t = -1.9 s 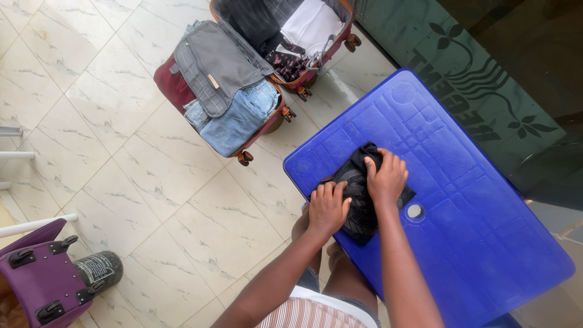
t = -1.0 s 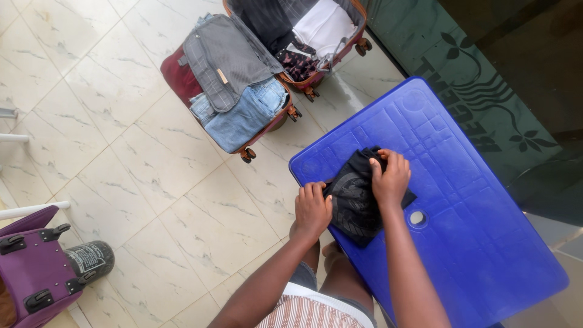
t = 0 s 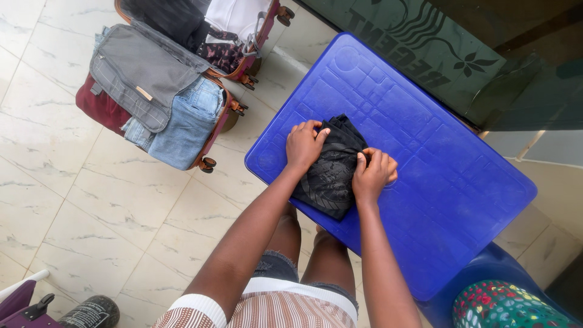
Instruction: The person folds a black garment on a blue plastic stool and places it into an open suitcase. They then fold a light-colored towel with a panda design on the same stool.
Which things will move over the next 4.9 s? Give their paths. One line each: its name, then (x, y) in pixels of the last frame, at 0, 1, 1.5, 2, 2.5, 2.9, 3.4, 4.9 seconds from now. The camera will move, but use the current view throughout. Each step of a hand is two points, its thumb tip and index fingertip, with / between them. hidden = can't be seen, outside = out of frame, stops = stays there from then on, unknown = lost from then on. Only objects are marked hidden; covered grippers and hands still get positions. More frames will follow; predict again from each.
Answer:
black garment: (332, 168) (335, 167) (332, 181) (340, 176) (338, 177) (333, 186) (306, 183) (101, 87)
left hand: (328, 130)/(320, 126) (298, 191)/(309, 184) (315, 177)/(320, 171) (316, 156)/(313, 144) (323, 166)/(315, 143) (317, 164)/(306, 170) (284, 159)/(279, 158) (67, 70)/(77, 75)
right hand: (359, 153)/(366, 151) (319, 218)/(331, 191) (348, 211)/(350, 202) (367, 185)/(372, 188) (354, 186)/(379, 181) (346, 193)/(351, 191) (325, 192)/(337, 181) (116, 92)/(129, 86)

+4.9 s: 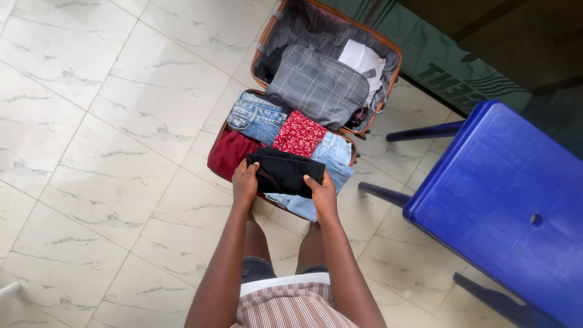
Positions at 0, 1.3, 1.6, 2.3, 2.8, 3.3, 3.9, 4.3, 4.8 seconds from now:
black garment: (285, 173) (271, 153) (271, 154) (238, 168) (238, 168) (238, 168) hidden hidden hidden
left hand: (256, 163)/(257, 163) (269, 150)/(270, 134) (269, 151)/(270, 134) (262, 151)/(294, 148) (387, 270)/(438, 279) outside outside outside outside
right hand: (306, 177)/(309, 168) (275, 155)/(287, 145) (275, 156)/(287, 145) (324, 179)/(316, 159) outside/(467, 316) outside outside outside outside

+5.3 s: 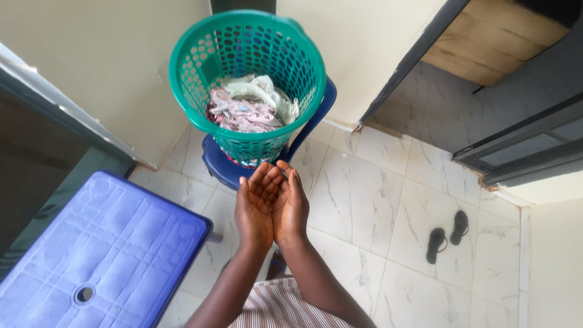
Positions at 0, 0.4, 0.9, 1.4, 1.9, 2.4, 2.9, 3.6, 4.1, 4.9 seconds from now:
light-colored panda towel: (259, 91) (259, 91) (259, 91) (267, 91) (262, 79) (222, 86) (189, 142) (87, 270) (180, 185) (173, 192)
left hand: (240, 181)/(267, 167) (237, 122)/(259, 116) (253, 79)/(260, 80) (257, 95)/(251, 86) (241, 80)/(237, 78) (156, 82)/(165, 63) (116, 177)/(87, 165) (68, 318)/(71, 309) (153, 214)/(158, 225) (138, 223)/(150, 209)
right hand: (298, 175)/(280, 166) (285, 120)/(271, 115) (262, 83)/(267, 79) (256, 103)/(259, 103) (272, 50)/(270, 55) (286, 81)/(282, 74) (204, 109)/(181, 116) (124, 243)/(117, 240) (146, 186)/(141, 184) (139, 181)/(141, 184)

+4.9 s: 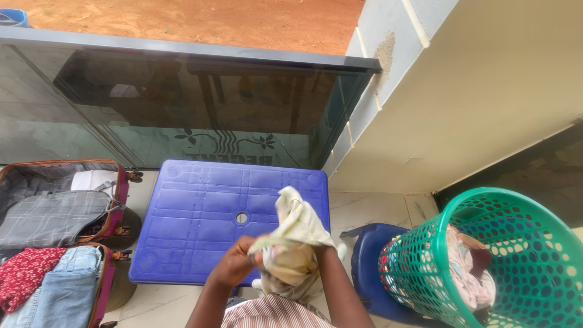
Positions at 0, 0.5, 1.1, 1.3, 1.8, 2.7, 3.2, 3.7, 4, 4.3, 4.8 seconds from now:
light-colored panda towel: (293, 248) (263, 214) (250, 224) (268, 226) (268, 210) (261, 236) (264, 246) (250, 247) (247, 233) (251, 247) (262, 244)
left hand: (259, 250)/(273, 247) (200, 235)/(192, 227) (263, 219)/(266, 205) (253, 230)/(258, 208) (261, 233)/(261, 228) (241, 229)/(249, 221) (265, 254)/(284, 243) (238, 240)/(246, 235) (227, 238)/(235, 232) (230, 236)/(238, 234) (252, 239)/(255, 231)
right hand: (286, 207)/(283, 207) (342, 151)/(333, 148) (261, 231)/(256, 225) (270, 223)/(271, 215) (256, 210)/(265, 191) (263, 207)/(260, 207) (248, 243)/(241, 240) (239, 224)/(231, 219) (246, 218)/(238, 213) (239, 216)/(228, 211) (257, 210)/(245, 203)

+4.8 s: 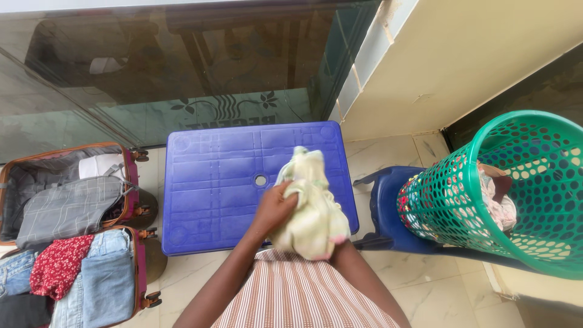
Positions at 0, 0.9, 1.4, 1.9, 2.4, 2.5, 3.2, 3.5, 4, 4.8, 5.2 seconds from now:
light-colored panda towel: (308, 208) (293, 192) (296, 188) (334, 183) (336, 187) (345, 184) (415, 216) (452, 207) (399, 201) (383, 203) (371, 177)
left hand: (297, 204)/(297, 196) (197, 166)/(213, 170) (293, 194)/(298, 175) (256, 158)/(252, 147) (320, 169)/(330, 157) (340, 175)/(352, 153) (337, 176)/(346, 159) (418, 118)/(422, 109) (349, 112)/(349, 117) (351, 117)/(359, 115) (323, 97)/(330, 96)
right hand: (301, 175)/(287, 169) (387, 178)/(370, 170) (331, 189)/(339, 164) (410, 185)/(418, 176) (370, 189)/(381, 172) (354, 194)/(361, 181) (551, 248)/(563, 254) outside (426, 290)/(429, 286) (437, 282)/(440, 280) (380, 258)/(377, 254)

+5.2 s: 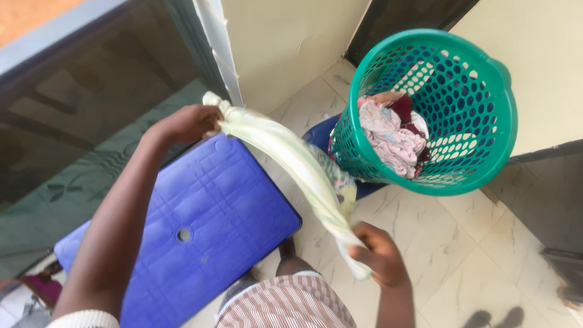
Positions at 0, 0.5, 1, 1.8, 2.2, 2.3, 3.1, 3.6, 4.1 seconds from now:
light-colored panda towel: (296, 169) (306, 114) (292, 200) (321, 191) (300, 179) (296, 182) (287, 154) (253, 192) (236, 225)
left hand: (211, 117)/(217, 111) (184, 27)/(185, 18) (283, 235)/(296, 205) (256, 128)/(257, 121) (244, 163)/(253, 153) (239, 160)/(244, 150) (184, 100)/(193, 95) (139, 158)/(149, 146) (117, 224)/(122, 211)
right hand: (340, 242)/(338, 236) (445, 167)/(452, 154) (288, 218)/(286, 213) (385, 256)/(383, 247) (332, 244)/(340, 231) (348, 236)/(352, 220) (363, 223)/(366, 209) (262, 291)/(264, 269) outside

